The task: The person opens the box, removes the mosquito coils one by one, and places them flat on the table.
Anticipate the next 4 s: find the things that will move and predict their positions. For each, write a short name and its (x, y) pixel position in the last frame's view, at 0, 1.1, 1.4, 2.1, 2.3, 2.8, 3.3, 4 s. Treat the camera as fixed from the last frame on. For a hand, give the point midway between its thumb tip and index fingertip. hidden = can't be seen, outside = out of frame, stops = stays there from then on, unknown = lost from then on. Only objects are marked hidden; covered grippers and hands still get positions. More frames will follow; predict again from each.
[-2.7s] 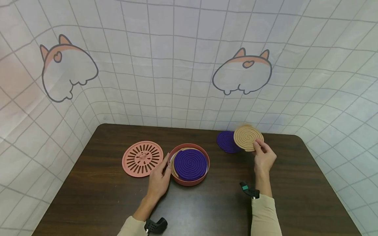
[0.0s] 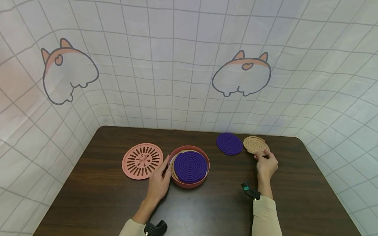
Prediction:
right hand: (257, 149) (255, 148) (255, 144) (250, 140) (247, 139) (238, 135) (230, 136) (218, 138)

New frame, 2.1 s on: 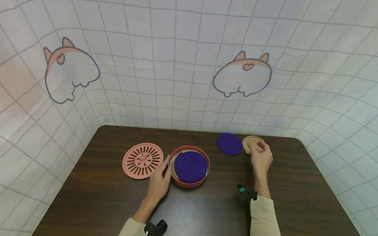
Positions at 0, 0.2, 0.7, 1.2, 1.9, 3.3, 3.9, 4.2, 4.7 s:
right hand: (251, 140) (247, 139) (238, 135) (230, 136) (218, 138) (199, 150) (196, 154) stops

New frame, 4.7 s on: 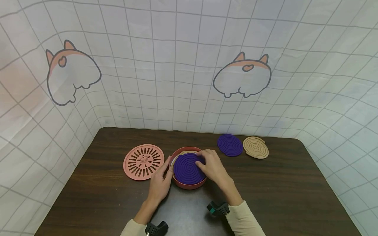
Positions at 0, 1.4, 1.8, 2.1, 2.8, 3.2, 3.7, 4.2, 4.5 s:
purple spiral mosquito coil: (189, 169) (189, 169) (189, 168) (189, 168) (189, 167) (189, 167) (190, 165) (193, 159) (197, 155)
right hand: (195, 157) (196, 160) (196, 161) (196, 161) (197, 160) (198, 159) (198, 156) (202, 153) (207, 150)

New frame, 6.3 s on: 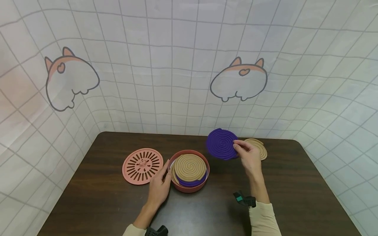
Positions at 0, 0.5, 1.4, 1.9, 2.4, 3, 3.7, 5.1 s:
purple spiral mosquito coil: (223, 144) (238, 142) (258, 145) (265, 148) (272, 147) (279, 149) stops
right hand: (231, 142) (247, 142) (264, 147) (271, 150) (277, 149) (284, 151) stops

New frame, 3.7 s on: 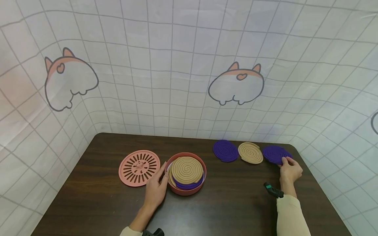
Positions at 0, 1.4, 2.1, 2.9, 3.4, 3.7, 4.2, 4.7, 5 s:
right hand: (280, 156) (278, 157) (273, 149) (261, 144) (252, 142) (246, 143) (237, 144) (225, 146) (217, 148)

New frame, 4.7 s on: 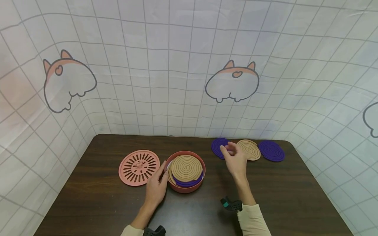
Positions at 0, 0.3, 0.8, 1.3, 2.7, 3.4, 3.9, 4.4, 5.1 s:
right hand: (223, 144) (215, 145) (207, 149) (200, 154) (193, 163) (193, 163) (192, 162) (193, 160) (191, 163)

